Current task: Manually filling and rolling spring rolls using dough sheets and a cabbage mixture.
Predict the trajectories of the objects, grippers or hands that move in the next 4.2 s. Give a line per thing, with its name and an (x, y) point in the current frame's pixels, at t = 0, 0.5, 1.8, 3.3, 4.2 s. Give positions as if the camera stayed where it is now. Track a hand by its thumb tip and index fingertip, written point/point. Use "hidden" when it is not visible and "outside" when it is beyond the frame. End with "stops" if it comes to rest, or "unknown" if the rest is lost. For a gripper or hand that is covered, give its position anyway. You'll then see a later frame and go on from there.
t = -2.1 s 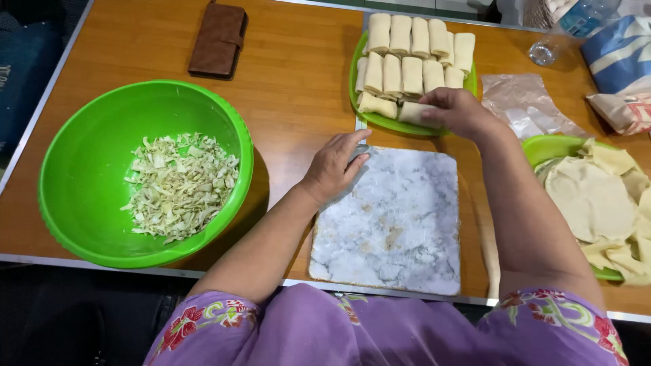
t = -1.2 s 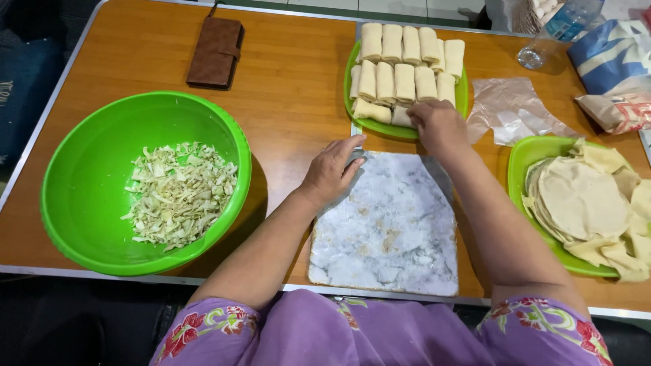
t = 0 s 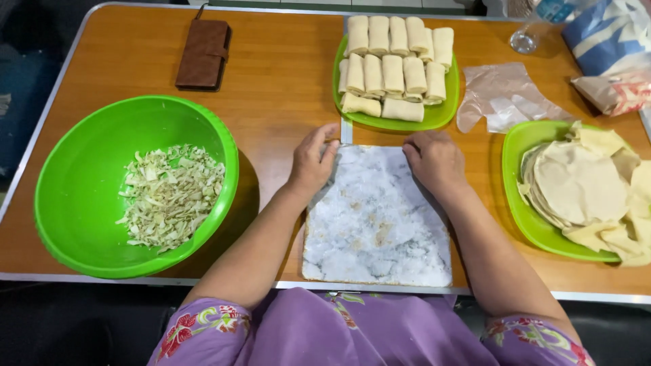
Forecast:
left hand: (335, 143)/(334, 126) (350, 107)/(355, 95) (338, 118)/(351, 106) (247, 234)/(242, 231) (340, 165)/(342, 140)
right hand: (406, 149)/(408, 145) (404, 150)/(409, 146) (399, 152)/(407, 150) (526, 125)/(531, 118) (550, 182)/(566, 178)

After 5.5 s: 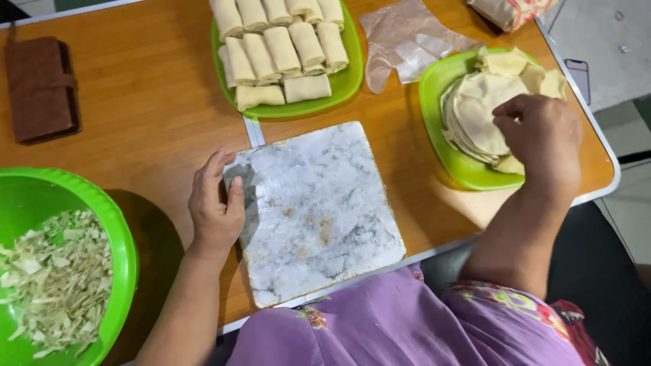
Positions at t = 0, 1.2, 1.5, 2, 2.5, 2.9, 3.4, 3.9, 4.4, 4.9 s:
round dough sheet: (488, 112) (488, 112) (497, 110) (497, 114) (505, 112) (510, 106) (514, 111) (508, 112) (509, 106) (525, 105)
left hand: (236, 178)/(223, 150) (242, 180)/(230, 151) (243, 181)/(229, 152) (248, 182)/(240, 157) (420, 171)/(434, 145) (482, 132)/(497, 114) (486, 118)/(487, 115) (479, 130)/(488, 110) (490, 99)/(489, 95) (506, 123)/(525, 101)
right hand: (499, 121)/(503, 114) (488, 146)/(494, 144) (498, 134)/(507, 136) (503, 130)/(500, 124) (498, 137)/(505, 117) (499, 128)/(508, 108) (489, 145)/(506, 113) (507, 130)/(513, 121) (519, 110)/(523, 106) (518, 110)/(517, 107)

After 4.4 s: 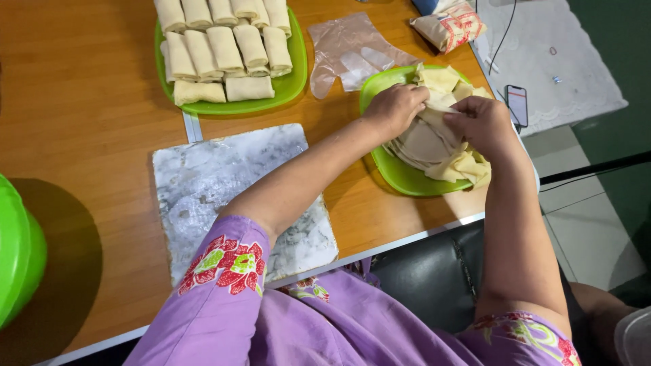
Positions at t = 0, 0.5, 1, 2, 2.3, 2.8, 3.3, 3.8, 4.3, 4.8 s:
round dough sheet: (435, 110) (447, 109) (447, 125) (448, 118) (448, 118) (448, 108) (445, 104) (445, 103) (443, 101) (445, 106)
left hand: (423, 106)/(422, 102) (436, 128)/(450, 108) (439, 138)/(446, 125) (447, 135)/(445, 130) (447, 132)/(444, 128) (451, 130)/(442, 126) (451, 122)/(443, 119) (453, 114)/(437, 116) (454, 103)/(446, 102) (451, 126)/(434, 119)
right hand: (448, 117)/(452, 114) (447, 117)/(448, 115) (447, 156)/(458, 130) (462, 137)/(463, 121) (464, 133)/(464, 122) (472, 128)/(478, 118) (444, 145)/(451, 132) (441, 146)/(447, 135) (442, 146)/(447, 137) (427, 149)/(438, 129)

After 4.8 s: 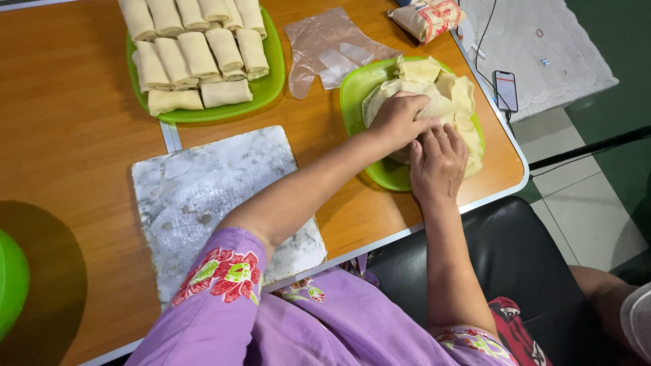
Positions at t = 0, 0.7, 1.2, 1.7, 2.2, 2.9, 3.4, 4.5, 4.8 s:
round dough sheet: (429, 101) (423, 92) (407, 77) (388, 71) (389, 73) (389, 73) (392, 75) (252, 213) (232, 207)
left hand: (436, 121)/(419, 115) (426, 89)/(422, 87) (399, 63)/(403, 63) (374, 55)/(377, 53) (380, 58)/(385, 56) (368, 52)/(372, 50) (390, 66)/(395, 62) (231, 233)/(234, 214) (194, 216)/(195, 206)
right hand: (413, 145)/(423, 125) (416, 140)/(424, 123) (416, 140)/(424, 124) (417, 141)/(426, 124) (408, 114)/(420, 98) (411, 103)/(415, 102) (476, 84)/(470, 66) (266, 200)/(269, 196) (253, 208)/(253, 188)

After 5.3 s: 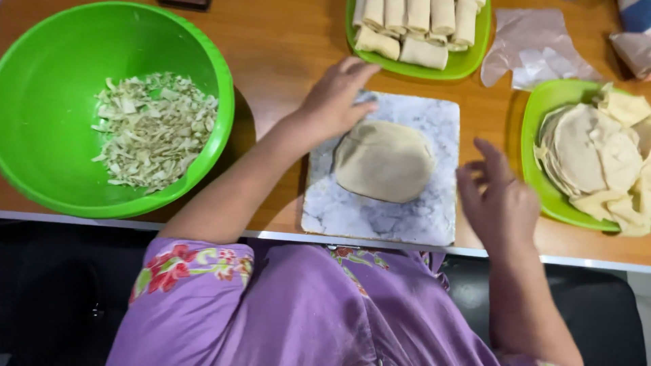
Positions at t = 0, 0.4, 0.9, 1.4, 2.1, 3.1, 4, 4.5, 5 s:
round dough sheet: (384, 162) (377, 163) (378, 171) (385, 194) (361, 165) (364, 163) (372, 151) stops
left hand: (376, 109)/(377, 68) (358, 140)/(354, 130) (361, 140)/(357, 133) (363, 160)/(373, 147) (353, 129)/(352, 103) (331, 143)/(323, 117) (343, 153)/(330, 144) (346, 143)/(343, 121) (337, 141)/(334, 111)
right hand: (458, 175)/(478, 145) (388, 135)/(393, 117) (403, 152)/(406, 138) (428, 186)/(424, 182) (379, 135)/(385, 122) (385, 138)/(391, 124) (360, 180)/(363, 171) (360, 181)/(363, 173) (406, 132)/(412, 122)

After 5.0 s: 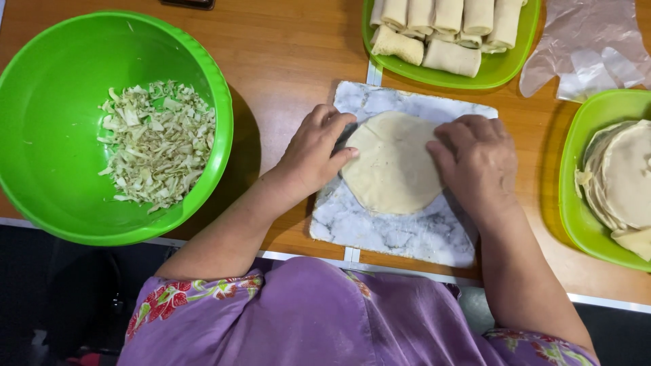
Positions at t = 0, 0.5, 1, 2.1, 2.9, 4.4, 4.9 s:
round dough sheet: (394, 163) (395, 161) (387, 171) (383, 187) stops
pinch of shredded cabbage: hidden hidden hidden hidden hidden (173, 110) (158, 91)
left hand: (355, 152)/(353, 120) (363, 142)/(352, 108) (373, 133)/(368, 110) (378, 133)/(374, 119) (374, 131)/(374, 119) (324, 146)/(329, 123) (365, 135)/(363, 122)
right hand: (432, 145)/(440, 134) (434, 134)/(445, 131) (363, 148)/(359, 137) (189, 140)/(170, 147) (205, 150)/(155, 117) (207, 136)/(174, 117) (166, 104)/(150, 95)

